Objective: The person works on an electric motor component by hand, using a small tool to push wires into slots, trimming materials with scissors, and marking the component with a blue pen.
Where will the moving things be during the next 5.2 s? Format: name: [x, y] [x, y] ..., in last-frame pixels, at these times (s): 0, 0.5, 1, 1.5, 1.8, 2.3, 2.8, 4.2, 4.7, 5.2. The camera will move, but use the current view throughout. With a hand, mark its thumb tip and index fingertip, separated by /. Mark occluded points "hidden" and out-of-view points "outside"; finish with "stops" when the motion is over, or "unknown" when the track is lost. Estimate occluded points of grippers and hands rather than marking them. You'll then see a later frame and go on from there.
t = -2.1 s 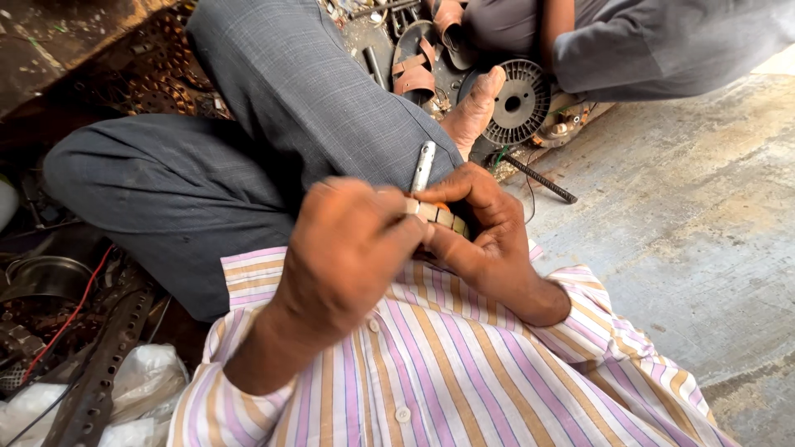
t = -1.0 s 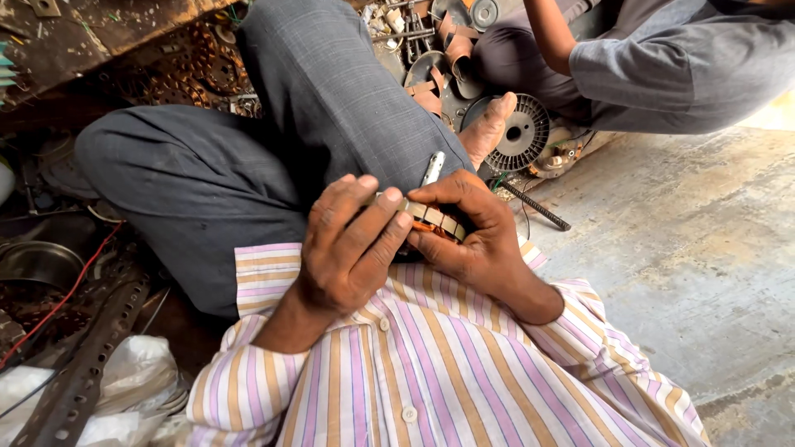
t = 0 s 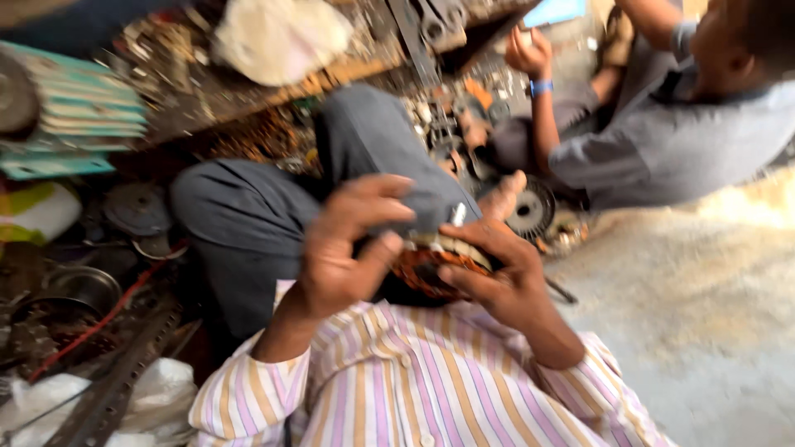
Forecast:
copper-wound motor stator with shaft: [441, 258] [433, 268] [447, 266] [446, 247] [450, 251] [447, 242] [429, 252] [433, 264] stops
blue-handled screwdriver: hidden hidden hidden [384, 193] [427, 187] [381, 278] [347, 205] hidden hidden hidden
left hand: [387, 233]/[394, 215] outside unknown
right hand: [445, 277]/[446, 233] [439, 273]/[449, 240] [454, 274]/[465, 242] [463, 254]/[456, 231] [460, 258]/[456, 234] [447, 251]/[444, 229] [442, 256]/[439, 235] stops

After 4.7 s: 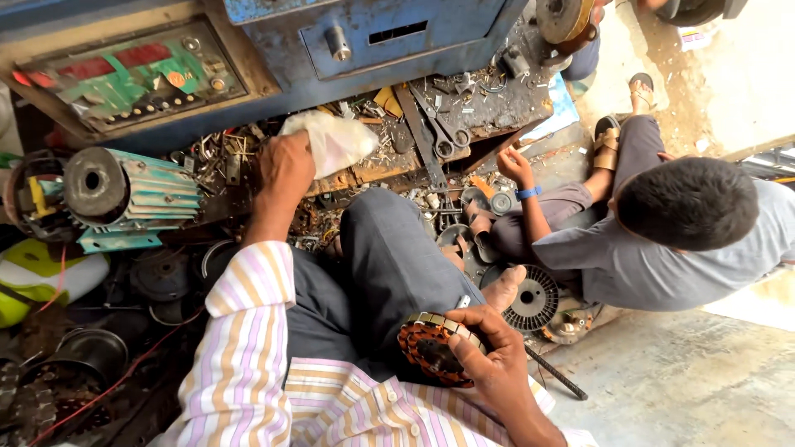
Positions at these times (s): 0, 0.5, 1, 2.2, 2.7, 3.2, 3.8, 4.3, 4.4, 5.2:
copper-wound motor stator with shaft: [441, 345] [440, 345] [438, 350] [438, 340] [437, 344] [438, 351] [438, 327] stops
metal scissors: [439, 124] [439, 124] [439, 124] [439, 124] [439, 124] [439, 124] [439, 124] [441, 95] [442, 105] [482, 299]
small white insulation paper piece: hidden hidden hidden hidden [267, 51] hidden hidden [480, 261] [475, 258] [468, 261]
left hand: [305, 137]/[310, 143] [299, 141]/[299, 137] [294, 157]/[292, 156] [306, 140]/[306, 144] [254, 82]/[256, 85] unknown
right hand: [455, 341]/[450, 320] [454, 342]/[448, 322] [452, 344]/[445, 325] [452, 333]/[448, 314] [454, 341]/[450, 320] [452, 351]/[447, 330] [469, 272]/[458, 248] [451, 111]/[458, 96] [457, 117]/[464, 99] [474, 355]/[480, 293]

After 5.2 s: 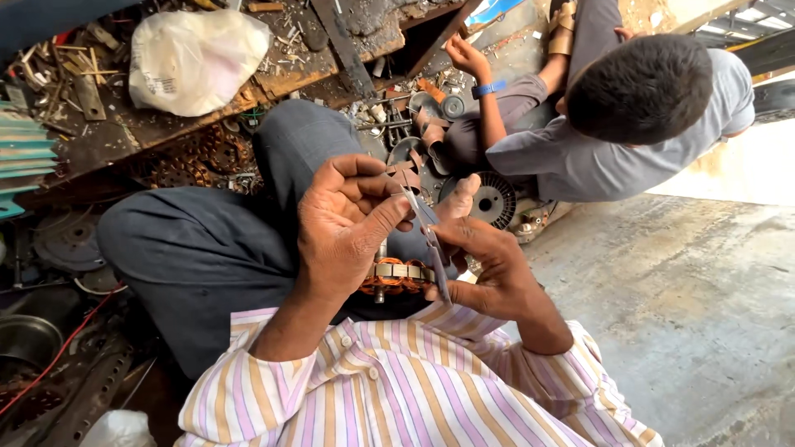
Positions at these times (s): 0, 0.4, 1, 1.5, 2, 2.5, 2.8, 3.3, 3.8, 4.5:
metal scissors: [429, 238] [428, 237] [442, 232] [429, 240] [430, 239] [376, 40] [353, 20] [378, 2] stops
small white insulation paper piece: [407, 197] [409, 199] [408, 199] [407, 195] [410, 199] [390, 205] [397, 212] [398, 192] [408, 215] [418, 216]
left hand: [401, 201]/[381, 169] [399, 201]/[377, 170] [399, 203]/[393, 178] [399, 200]/[381, 173] [400, 199]/[383, 173] [396, 209]/[390, 174] [394, 216]/[391, 202] [393, 198]/[396, 185] [402, 217]/[397, 187] [415, 219]/[403, 202]
right hand: [431, 298]/[428, 230] [439, 289]/[429, 233] [445, 294]/[442, 226] [430, 304]/[430, 235] [435, 296]/[431, 237] [389, 68]/[395, 46] [385, 34]/[385, 33] [386, 95]/[395, 96] [421, 223]/[420, 211] [425, 221]/[426, 212]

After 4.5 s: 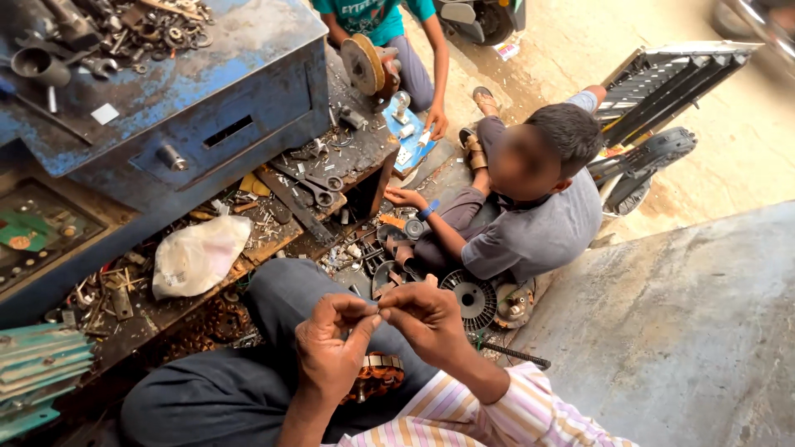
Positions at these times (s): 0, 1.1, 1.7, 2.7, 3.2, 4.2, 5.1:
copper-wound motor stator with shaft: [373, 374] [377, 359] [383, 348] [384, 346] [388, 346] [385, 359] [388, 351]
small white insulation paper piece: [379, 313] [336, 349] [364, 342] [374, 333] [374, 332] hidden hidden
left hand: [377, 316]/[363, 306] [328, 348]/[318, 341] [360, 355]/[357, 342] [367, 344]/[372, 333] [375, 352]/[371, 332] [358, 358]/[354, 345] [208, 287]/[202, 275]
right hand: [387, 315]/[384, 308] [389, 365]/[374, 332] [392, 360]/[380, 332] [384, 350]/[384, 327] [386, 355]/[383, 332] [383, 371]/[377, 339] [371, 344]/[358, 317]

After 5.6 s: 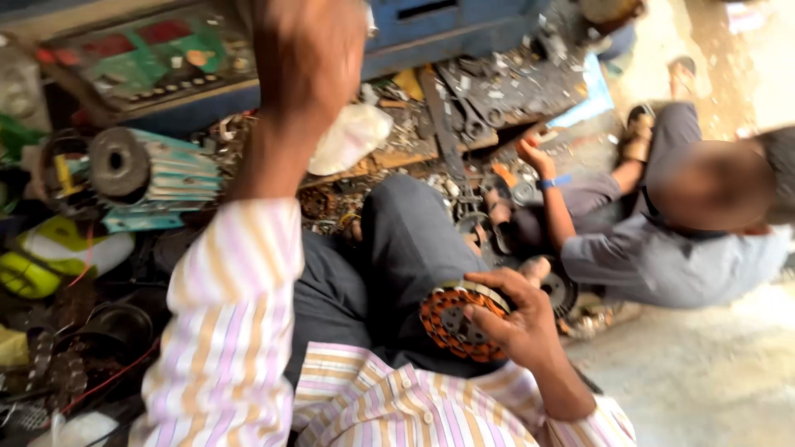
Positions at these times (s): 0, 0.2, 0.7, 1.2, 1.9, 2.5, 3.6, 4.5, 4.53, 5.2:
copper-wound motor stator with shaft: [466, 318] [443, 326] stops
metal scissors: [466, 107] [466, 107] [466, 107] [495, 113] [503, 295] [530, 293] [496, 318] [531, 116] [563, 161] [563, 161]
small white insulation paper piece: hidden hidden hidden [485, 261] [474, 254] [462, 249] [470, 258] [470, 260] [472, 260] [485, 287]
right hand: [468, 310]/[468, 280] [456, 332]/[452, 301] [519, 149]/[519, 139] [507, 144]/[516, 104] [508, 348]/[502, 291] [513, 344]/[521, 286] [492, 349]/[488, 298] [478, 131]/[487, 127] [484, 154]/[490, 149] [493, 295]/[490, 280]

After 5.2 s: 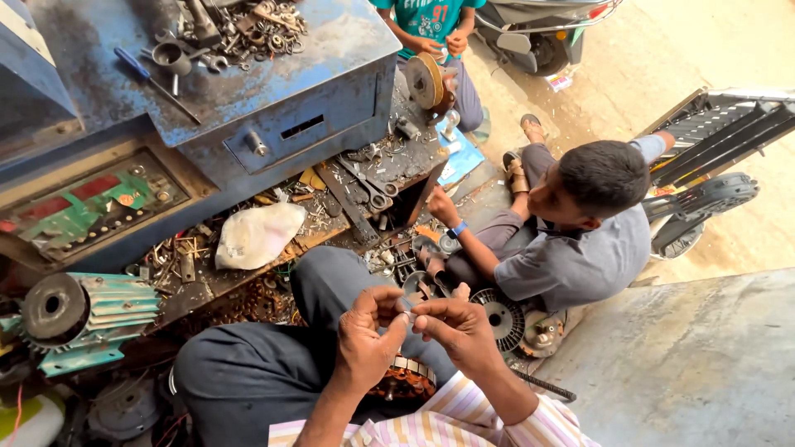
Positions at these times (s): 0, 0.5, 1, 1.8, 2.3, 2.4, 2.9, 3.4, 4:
copper-wound motor stator with shaft: [401, 376] [401, 376] [401, 376] [402, 378] [407, 348] [407, 348] [409, 350] [415, 353] [408, 345]
small white insulation paper piece: [410, 317] [415, 326] [410, 323] [404, 330] [399, 335] [400, 333] [403, 333] [407, 341] hidden
left hand: [406, 316]/[403, 298] [411, 327]/[403, 311] [409, 327]/[392, 304] [374, 325]/[371, 316] [394, 346]/[392, 333] [396, 346]/[393, 332] [396, 346]/[398, 333] stops
right hand: [422, 322]/[417, 311] [423, 326]/[419, 319] [422, 330]/[413, 319] [401, 389]/[400, 358] [408, 358]/[405, 327] [407, 358]/[405, 327] [419, 354]/[407, 327] [426, 351]/[421, 338] [422, 342]/[417, 328]

